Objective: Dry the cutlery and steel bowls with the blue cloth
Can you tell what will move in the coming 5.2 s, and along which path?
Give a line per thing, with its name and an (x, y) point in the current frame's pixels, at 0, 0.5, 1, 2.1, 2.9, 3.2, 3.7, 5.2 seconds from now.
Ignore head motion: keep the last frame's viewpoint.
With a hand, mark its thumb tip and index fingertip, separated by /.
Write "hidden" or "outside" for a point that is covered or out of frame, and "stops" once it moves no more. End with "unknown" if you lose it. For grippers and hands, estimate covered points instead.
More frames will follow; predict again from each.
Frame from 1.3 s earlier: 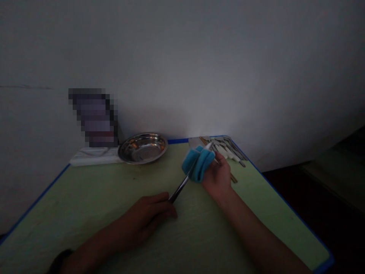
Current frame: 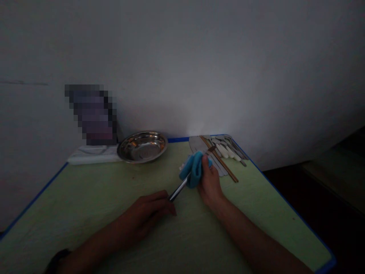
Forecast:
blue cloth: hidden (203, 162) (180, 187) (188, 203) (190, 215) (163, 204) (175, 196) (210, 204)
steel table knife: (190, 175) (188, 175) (182, 178) (165, 192) (170, 203) (155, 194) (163, 197) (177, 199)
left hand: (167, 210)/(174, 217) (163, 200)/(165, 191) (169, 208)/(153, 190) (136, 181)/(132, 183) (137, 203)/(140, 201) (128, 195)/(132, 193) (127, 199)/(135, 197) (129, 197)/(133, 197)

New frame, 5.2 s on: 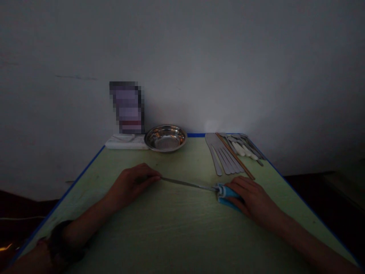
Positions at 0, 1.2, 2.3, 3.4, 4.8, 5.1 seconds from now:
blue cloth: (228, 195) (209, 193) (175, 187) (214, 197) (183, 187) (173, 186)
steel table knife: (197, 186) (194, 187) (195, 185) (198, 189) (188, 182) (192, 185)
left hand: (158, 178)/(159, 179) (156, 178)/(156, 181) (161, 184)/(159, 188) (158, 180)/(156, 181) (160, 177)/(155, 183) (164, 182)/(159, 189)
right hand: (226, 197)/(223, 190) (209, 195)/(208, 187) (173, 191)/(176, 184) (212, 197)/(208, 186) (180, 187)/(180, 180) (170, 188)/(171, 181)

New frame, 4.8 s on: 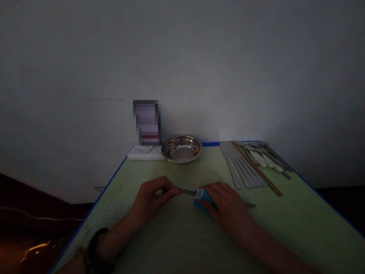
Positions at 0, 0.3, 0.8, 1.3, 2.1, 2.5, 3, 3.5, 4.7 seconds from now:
blue cloth: (203, 201) (193, 199) (209, 208) (194, 210) (222, 210) (226, 212) (222, 216) (229, 197) (235, 200)
steel table knife: (208, 196) (212, 200) (210, 200) (223, 212) (190, 186) (208, 197) (195, 199) (191, 187) (195, 185)
left hand: (180, 190)/(174, 196) (184, 195)/(179, 203) (177, 193)/(181, 198) (185, 205)/(185, 209) (157, 167)/(157, 171) (173, 183)/(170, 191) (172, 187)/(162, 200) (167, 180)/(159, 196) (166, 182)/(163, 178)
right hand: (200, 201)/(199, 193) (190, 202)/(190, 194) (203, 199)/(208, 201) (191, 213)/(193, 205) (211, 208)/(214, 202) (214, 208)/(217, 203) (211, 213)/(215, 209) (221, 186)/(226, 194) (224, 188)/(230, 198)

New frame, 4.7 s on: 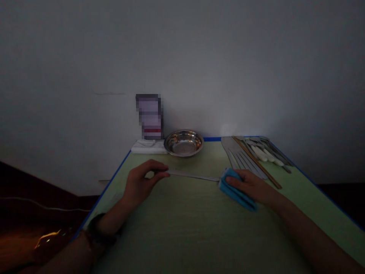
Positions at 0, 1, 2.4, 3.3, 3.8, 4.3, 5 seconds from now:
blue cloth: (235, 190) (228, 188) (212, 207) (207, 188) (215, 130) (190, 148) (187, 152)
steel table knife: (197, 177) (199, 176) (215, 199) (226, 194) (205, 160) (193, 152) (189, 157)
left hand: (169, 173)/(166, 170) (172, 173)/(168, 177) (182, 191)/(180, 194) (184, 186)/(185, 186) (190, 189)/(198, 199) (190, 185)/(191, 195) (185, 186)/(183, 201)
right hand: (224, 179)/(230, 189) (220, 187)/(222, 183) (202, 206)/(208, 201) (198, 182)/(205, 182) (225, 114)/(213, 120) (197, 138)/(191, 144) (196, 141)/(188, 154)

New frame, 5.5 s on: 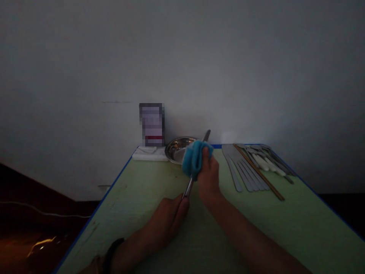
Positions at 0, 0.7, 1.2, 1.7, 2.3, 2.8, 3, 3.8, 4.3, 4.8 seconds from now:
blue cloth: (196, 158) (216, 149) (191, 170) (189, 170) (191, 188) (211, 189) (222, 187) (215, 192) (226, 193) (231, 190)
steel table knife: (196, 166) (203, 174) (192, 172) (192, 173) (182, 179) (172, 176) (173, 178) (177, 180) (198, 184) (206, 183)
left hand: (188, 200)/(186, 215) (191, 211)/(188, 223) (186, 194)/(183, 210) (192, 211)/(187, 211) (165, 177)/(171, 185) (154, 168)/(160, 179) (160, 173)/(167, 189) (165, 175)/(171, 195) (169, 179)/(168, 184) (173, 179)/(170, 184)
right hand: (206, 147)/(198, 159) (226, 136)/(214, 144) (195, 158)/(191, 172) (197, 156)/(186, 165) (181, 182)/(188, 186) (197, 185)/(208, 189) (207, 183)/(217, 187) (198, 188)/(206, 190) (210, 190)/(214, 190) (215, 188)/(220, 187)

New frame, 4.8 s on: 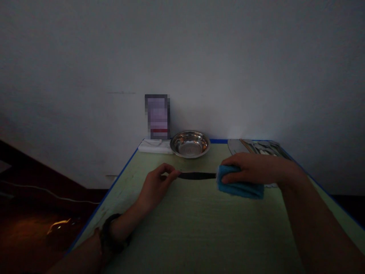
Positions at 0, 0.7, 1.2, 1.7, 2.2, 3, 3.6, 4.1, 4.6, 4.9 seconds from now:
blue cloth: (239, 183) (203, 192) (204, 192) (220, 197) (230, 196) stops
steel table knife: (213, 176) (207, 184) (218, 184) (176, 164) (208, 157) (243, 148) (242, 159) (241, 161) (242, 161) (237, 162)
left hand: (179, 171)/(176, 176) (183, 178)/(178, 183) (182, 176)/(179, 185) (143, 142)/(151, 154) unknown
right hand: (223, 181)/(227, 181) (189, 190)/(194, 187) (193, 188)/(199, 185) (209, 190)/(212, 187) (216, 177)/(204, 165) (241, 157)/(243, 161) (243, 157)/(243, 154) (239, 156)/(241, 160) (239, 152)/(241, 155) (236, 152)/(240, 157)

